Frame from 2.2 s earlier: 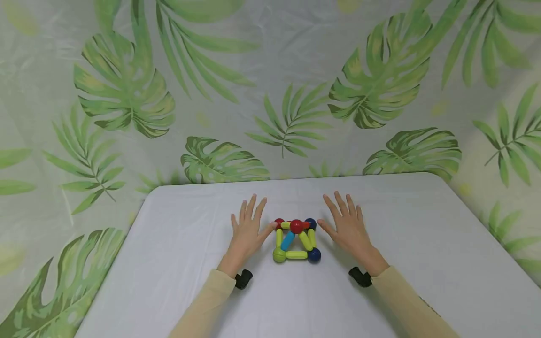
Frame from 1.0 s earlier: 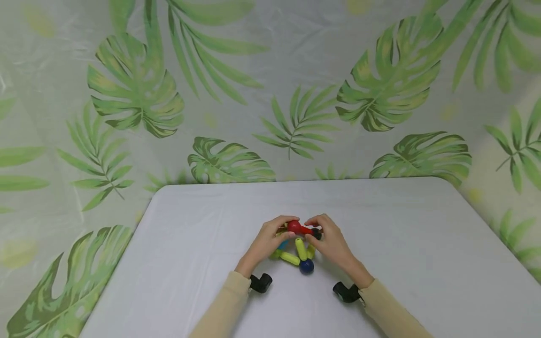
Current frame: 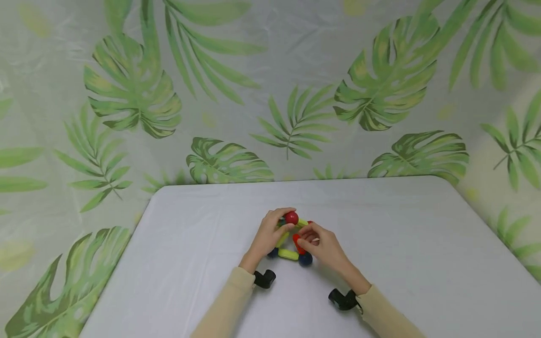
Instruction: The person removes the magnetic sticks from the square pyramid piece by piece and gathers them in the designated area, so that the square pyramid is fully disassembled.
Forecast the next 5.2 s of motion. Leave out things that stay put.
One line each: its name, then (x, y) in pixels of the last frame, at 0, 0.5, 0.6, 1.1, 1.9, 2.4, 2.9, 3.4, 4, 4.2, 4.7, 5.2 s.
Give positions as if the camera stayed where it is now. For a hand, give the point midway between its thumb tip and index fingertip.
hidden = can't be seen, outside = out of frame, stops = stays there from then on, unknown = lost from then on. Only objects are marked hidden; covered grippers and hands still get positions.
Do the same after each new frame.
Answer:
red magnetic ball: (291, 219) (299, 221) (297, 222) (295, 227) (291, 225) (274, 212) (277, 200) (281, 198) stops
red magnetic ball: (310, 223) hidden hidden hidden (314, 258) stops
dark blue magnetic ball: (272, 252) (263, 235) (263, 234) hidden hidden (268, 237) (271, 236) (277, 231) stops
dark blue magnetic ball: (305, 259) (283, 264) (280, 264) (279, 267) (280, 269) (280, 269) (279, 268) (279, 262) stops
red magnetic stick: (299, 244) (284, 253) (281, 252) (281, 251) (284, 252) (283, 252) (285, 252) (285, 247) stops
yellow-green magnetic stick: (282, 238) (283, 234) (283, 233) (284, 228) (281, 232) (280, 234) (282, 235) (287, 231) (286, 231) (286, 230) (278, 221) (244, 207)
yellow-green magnetic stick: (302, 223) (305, 233) (303, 234) (303, 239) (303, 247) stops
yellow-green magnetic stick: (288, 254) hidden hidden hidden (274, 256) (274, 251) (275, 251) (279, 245) stops
left hand: (298, 217) (307, 220) (306, 221) (304, 226) (297, 222) (282, 209) (282, 199) (286, 196) (284, 218) (290, 228) (285, 220) (252, 207)
right hand: (303, 235) (307, 233) (306, 234) (305, 240) (303, 228) (307, 230) (304, 228) (311, 226) stops

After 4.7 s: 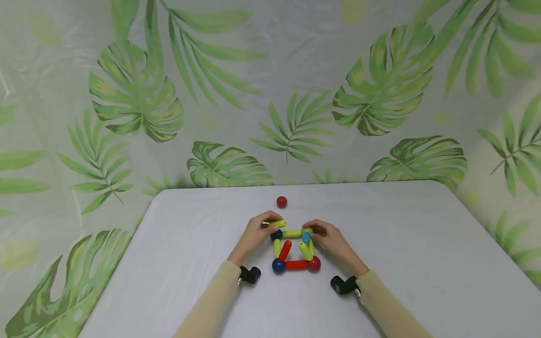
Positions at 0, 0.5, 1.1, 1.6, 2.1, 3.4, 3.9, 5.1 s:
light blue magnetic stick: (306, 237) (306, 237) (306, 237) (306, 237) (306, 237) (306, 236) (299, 234) (245, 217)
red magnetic stick: (285, 251) (285, 251) (285, 251) (286, 249) (255, 226) (243, 212) stops
yellow-green magnetic stick: (277, 224) (243, 210) stops
left hand: (284, 223) (251, 210) (276, 231) (291, 249) (260, 227) (305, 233) (297, 232) (254, 216)

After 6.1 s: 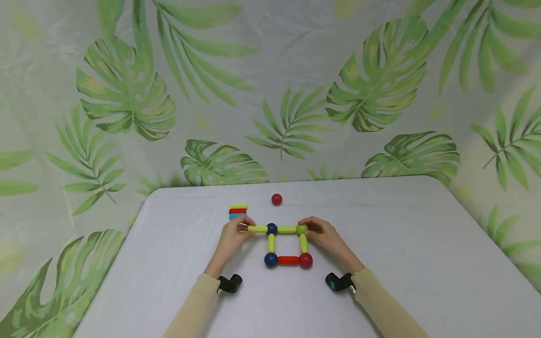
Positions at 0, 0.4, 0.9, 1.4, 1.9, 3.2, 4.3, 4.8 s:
dark blue magnetic ball: (271, 229) (271, 229) (271, 228) (270, 228) (272, 226) (266, 202) stops
yellow-green magnetic stick: (257, 228) (237, 220) stops
yellow-green magnetic stick: (287, 229) (287, 229) (287, 229) (287, 229) (287, 229) (287, 230) (237, 225) (237, 224)
left hand: (260, 229) (237, 219) (276, 227) (280, 230) (282, 227) (288, 230) (239, 225) (275, 240)

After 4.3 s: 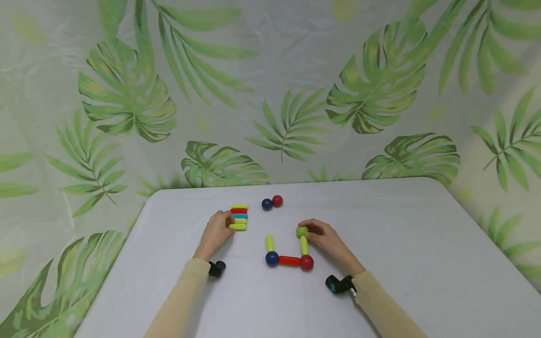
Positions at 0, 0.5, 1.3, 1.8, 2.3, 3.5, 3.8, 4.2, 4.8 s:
red magnetic ball: (307, 263) (307, 263) (307, 263) (307, 263) (307, 263) (307, 263) (307, 263) (307, 263) (285, 263)
dark blue magnetic ball: (272, 258) (272, 258) (272, 258) (273, 261) (273, 229) (279, 210) stops
red magnetic stick: (289, 261) (289, 261) (289, 261) (289, 261) (289, 261) (293, 263) (286, 256) (238, 239) (238, 237)
yellow-green magnetic stick: (270, 243) (269, 245) (238, 231) stops
left hand: (239, 226) (275, 241) (237, 230) (280, 261) (280, 229) (300, 262) (291, 254) (243, 239) (253, 236)

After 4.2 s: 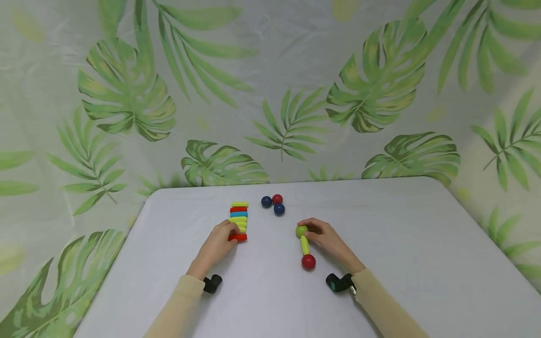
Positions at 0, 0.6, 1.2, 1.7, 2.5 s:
red magnetic ball: (309, 262) (285, 262) (272, 245) (268, 213) (270, 213)
lime green magnetic ball: (302, 231) (305, 238) stops
yellow-green magnetic stick: (305, 245) (296, 250) (291, 247) stops
left hand: (243, 238) (253, 235) (282, 245) (274, 211) (297, 242)
right hand: (304, 228) (307, 234) (307, 240) stops

